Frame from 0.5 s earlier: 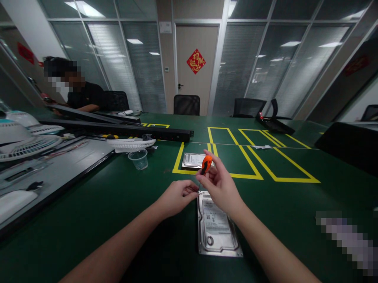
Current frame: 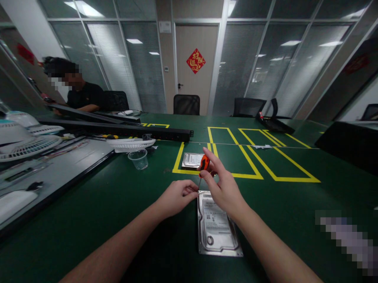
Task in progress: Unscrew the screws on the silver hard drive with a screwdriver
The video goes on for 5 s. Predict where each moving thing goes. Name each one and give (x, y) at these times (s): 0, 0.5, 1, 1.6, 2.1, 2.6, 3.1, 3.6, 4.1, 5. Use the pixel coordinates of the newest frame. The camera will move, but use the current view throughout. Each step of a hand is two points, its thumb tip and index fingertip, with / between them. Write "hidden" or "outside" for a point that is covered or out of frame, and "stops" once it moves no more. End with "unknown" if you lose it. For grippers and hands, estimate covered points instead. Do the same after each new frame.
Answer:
right hand: (203, 172)/(203, 149) (207, 168)/(204, 154) (210, 167)/(205, 152) (210, 164)/(202, 152) (199, 164)/(195, 156) (197, 163)/(194, 156) (197, 164)/(199, 160) (199, 163)/(195, 160) (203, 158)/(191, 158) (198, 163)/(194, 162)

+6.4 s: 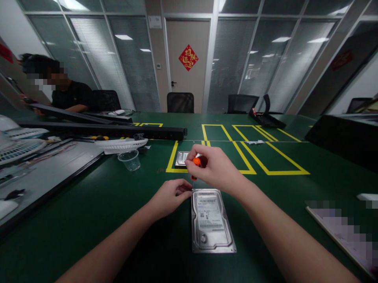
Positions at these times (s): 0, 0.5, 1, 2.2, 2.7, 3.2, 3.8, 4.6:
right hand: (188, 163)/(191, 165) (189, 159)/(186, 163) (188, 158)/(182, 160) (185, 165)/(192, 166) (194, 155)/(182, 154) (186, 159)/(191, 161) (182, 166)/(191, 165) (186, 164)/(185, 161)

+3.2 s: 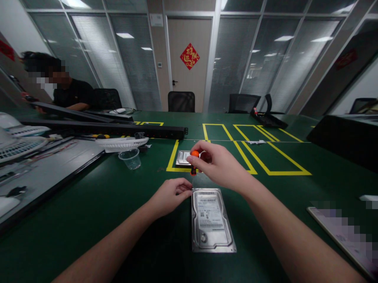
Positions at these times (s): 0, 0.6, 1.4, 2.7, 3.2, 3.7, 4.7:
right hand: (187, 158)/(192, 160) (182, 165)/(192, 165) (187, 163)/(186, 160) (191, 156)/(184, 157) (188, 160)/(191, 161) (193, 154)/(187, 159) (190, 160)/(192, 160)

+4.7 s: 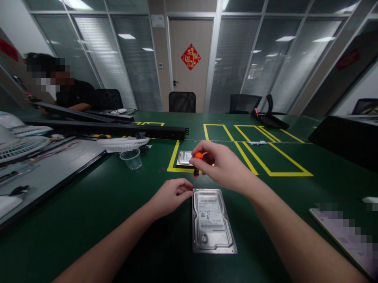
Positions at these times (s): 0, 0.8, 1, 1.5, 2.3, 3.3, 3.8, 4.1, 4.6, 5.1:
right hand: (191, 161)/(193, 160) (189, 162)/(192, 162) (187, 163)/(191, 163) (192, 160)/(195, 162) (191, 158)/(191, 160) (188, 160)/(195, 161) (185, 162)/(193, 162) (187, 163)/(193, 165) (190, 157)/(190, 163) (189, 162)/(207, 165)

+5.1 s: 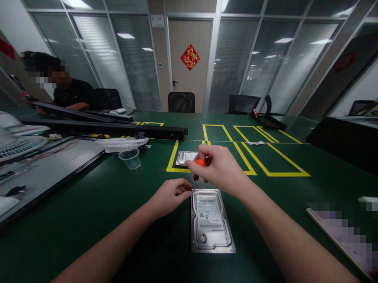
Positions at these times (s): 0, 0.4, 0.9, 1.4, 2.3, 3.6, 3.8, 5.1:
right hand: (188, 163)/(206, 165) (185, 163)/(206, 165) (190, 157)/(184, 158) (187, 162)/(192, 162) (190, 157)/(190, 161) (188, 159)/(188, 165) (194, 153)/(190, 163) (190, 156)/(195, 163)

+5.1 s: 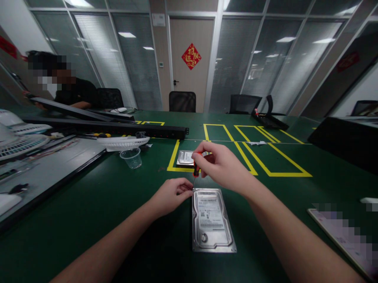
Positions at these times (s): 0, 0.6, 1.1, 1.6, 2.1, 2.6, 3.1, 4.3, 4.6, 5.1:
right hand: (192, 155)/(196, 162) (188, 157)/(192, 164) (188, 159)/(196, 164) (186, 161)/(194, 164) (190, 158)/(197, 161) (192, 154)/(189, 158) (189, 156)/(195, 154) (188, 157)/(194, 154) (196, 151)/(187, 155) (192, 152)/(189, 159)

